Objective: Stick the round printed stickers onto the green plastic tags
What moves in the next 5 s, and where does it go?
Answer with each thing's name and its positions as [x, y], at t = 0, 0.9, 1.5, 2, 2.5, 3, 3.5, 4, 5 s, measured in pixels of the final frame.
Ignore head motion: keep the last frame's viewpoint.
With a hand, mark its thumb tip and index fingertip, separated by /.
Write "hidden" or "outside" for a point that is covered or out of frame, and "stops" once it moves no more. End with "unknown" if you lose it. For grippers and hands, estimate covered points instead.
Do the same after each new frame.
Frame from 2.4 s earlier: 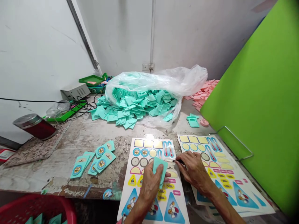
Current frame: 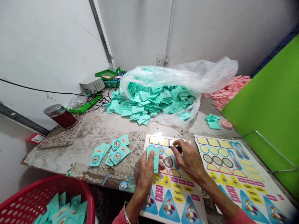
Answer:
black tweezers: [176, 147] [172, 149] [172, 163] [171, 158] [150, 118] [159, 121] [196, 160] [195, 162] [204, 161]
green plastic tag: [153, 158] [152, 156] [157, 162] [156, 161] [132, 149] [124, 155] stops
green plastic tag: hidden hidden hidden hidden hidden [150, 124] [170, 163] [178, 162] [177, 164]
round blue printed sticker: [161, 150] [160, 150] [157, 166] [156, 166] [137, 161] [123, 158] stops
small oval sticker: [155, 152] [152, 151] [157, 155] [156, 154] [132, 148] [130, 149] [127, 150] stops
small oval sticker: hidden hidden hidden hidden hidden hidden [187, 163] [187, 163] [192, 160]
left hand: [156, 150]/[158, 156] [152, 147]/[154, 150] [146, 150]/[156, 148] [159, 162]/[157, 150] [130, 151]/[130, 152] [137, 143]/[139, 144] [173, 155]/[176, 162] [180, 154]/[179, 162] [175, 154]/[184, 162]
right hand: [173, 149]/[174, 148] [165, 147]/[170, 150] [161, 161]/[164, 151] [160, 162]/[165, 152] [144, 120]/[150, 118] [151, 122]/[159, 128] [193, 160]/[192, 160] [194, 161]/[194, 164] [197, 159]/[198, 162]

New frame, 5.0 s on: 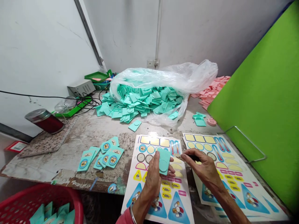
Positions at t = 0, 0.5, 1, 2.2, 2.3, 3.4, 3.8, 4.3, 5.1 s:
black tweezers: [188, 156] [180, 158] [177, 157] [150, 147] [150, 147] [150, 162] [147, 148] [95, 154] [159, 150]
green plastic tag: [164, 161] [164, 166] [164, 166] [136, 160] [137, 160] [139, 162] [108, 163] [77, 159] hidden
bunch of stickered green tags: [100, 156] [100, 156] [100, 156] [100, 156] [100, 156] [100, 156] [100, 156] [83, 168] hidden
round blue printed sticker: [143, 148] [143, 148] [143, 148] [143, 148] [143, 148] [140, 166] [111, 167] hidden hidden
small oval sticker: [178, 156] [166, 159] [165, 158] [137, 154] [138, 154] [138, 155] [109, 156] hidden hidden
left hand: [161, 151]/[170, 158] [155, 154]/[173, 163] [154, 154]/[171, 163] [138, 151]/[139, 154] [138, 151]/[139, 154] [134, 157]/[136, 151] [108, 160]/[115, 159] [80, 154]/[84, 157] [128, 127]/[127, 125]
right hand: [182, 155]/[183, 157] [171, 157]/[170, 155] [169, 157]/[169, 156] [149, 146]/[150, 148] [147, 146]/[149, 148] [141, 162]/[148, 162] [137, 148]/[138, 150] [93, 156]/[92, 149] [148, 146]/[147, 151]

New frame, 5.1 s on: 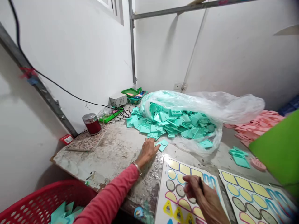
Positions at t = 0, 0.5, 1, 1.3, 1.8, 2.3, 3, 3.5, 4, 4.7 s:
black tweezers: [201, 185] [239, 205] [247, 212] outside outside [243, 222] outside outside outside outside
green plastic tag: [162, 145] [163, 145] [162, 154] [213, 222] outside [190, 203] [164, 192] [165, 194] [182, 206] [205, 221]
printed sticker sheet: [189, 198] [189, 198] [189, 198] [189, 198] [189, 198] [189, 198] [189, 198] [202, 214] outside outside
left hand: [158, 146]/[156, 143] [164, 149]/[161, 144] [161, 155]/[163, 154] [202, 220]/[219, 214] outside/[216, 209] [202, 198]/[202, 205] [172, 189]/[171, 192] [177, 192]/[173, 193] [194, 202]/[192, 208] [212, 208]/[209, 213]
right hand: [190, 177]/[183, 181] [227, 192]/[216, 195] [229, 195]/[214, 196] [229, 220]/outside outside [241, 219]/[233, 217] [226, 223]/outside [246, 222]/outside outside outside

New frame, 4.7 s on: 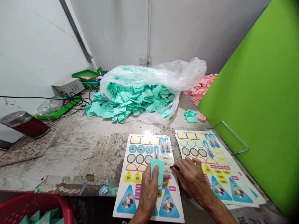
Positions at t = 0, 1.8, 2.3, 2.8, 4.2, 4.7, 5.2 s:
black tweezers: [175, 167] [173, 168] [172, 167] [159, 148] [158, 151] [159, 166] [157, 167]
green plastic tag: [157, 173] [159, 178] [157, 179] hidden [141, 157] hidden hidden
round blue printed sticker: [149, 150] [149, 150] [149, 150] [149, 150] [148, 150] [144, 166] [142, 168]
small oval sticker: [167, 169] [160, 169] [159, 170] hidden hidden hidden hidden
left hand: [159, 163]/[161, 166] [151, 167]/[159, 168] [159, 169]/[163, 170] unknown
right hand: [176, 166]/[175, 168] [165, 167]/[164, 164] [162, 170]/[166, 166] [156, 146]/[157, 147] [152, 149]/[156, 151] [146, 164]/[149, 156] [144, 166]/[149, 158]

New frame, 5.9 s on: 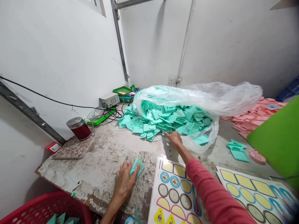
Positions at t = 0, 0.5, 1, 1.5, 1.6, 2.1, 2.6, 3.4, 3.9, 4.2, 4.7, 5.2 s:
black tweezers: [188, 190] [180, 173] [228, 202] [232, 222] [231, 223] outside [233, 223] [221, 219] [189, 182] [185, 183] [184, 182] [196, 193]
green plastic tag: hidden [165, 168] [176, 208] [208, 223] [208, 223] [207, 221] outside outside [169, 193] [167, 192] [168, 193] hidden
round blue printed sticker: [146, 183] [132, 171] stops
round blue printed sticker: [175, 182] [175, 182] [175, 182] [175, 182] [175, 182] [175, 182] [175, 182] [175, 182] [175, 182] [175, 182] [175, 182] [179, 192]
small oval sticker: hidden hidden [219, 220] [219, 220] [219, 220] [219, 223] [213, 221] [209, 220] [189, 203] [181, 197] [169, 187] hidden
left hand: [136, 167]/[136, 170] [163, 165]/[164, 166] [180, 196]/[180, 200] [209, 208]/[204, 211] [209, 208]/[203, 210] [208, 208]/[204, 210] [195, 209]/[193, 202] [205, 213]/[205, 216] [171, 183]/[172, 187] [168, 181]/[171, 185] [167, 181]/[171, 184] unknown
right hand: [165, 131]/[167, 135] [172, 172]/[180, 181] [221, 201]/[221, 201] [231, 220]/[228, 221] [230, 221]/[228, 223] [220, 220]/outside [217, 217]/[212, 208] [208, 217]/[210, 210] [186, 180]/[186, 181] [183, 180]/[184, 184] [179, 179]/[183, 182] [183, 187]/[186, 188]

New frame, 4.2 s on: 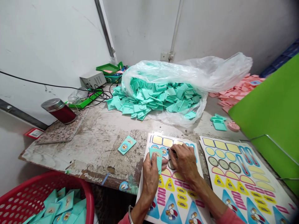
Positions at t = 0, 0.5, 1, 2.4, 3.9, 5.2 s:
black tweezers: [172, 151] [171, 151] [181, 157] [174, 165] [176, 178] [202, 167]
green plastic tag: [156, 159] [156, 160] hidden [160, 165] [125, 152] [125, 152]
green plastic tag: hidden hidden hidden hidden [155, 163] [184, 169]
round blue printed sticker: [164, 151] [164, 151] [166, 158] [160, 169] [124, 155] [124, 155]
small oval sticker: [167, 160] [158, 155] hidden [160, 157] [128, 147] [128, 147]
right hand: [171, 149]/[172, 153] [168, 149]/[170, 151] [170, 154]/[173, 155] [163, 164]/[167, 152] [166, 174]/[167, 174] [199, 164]/[200, 168]

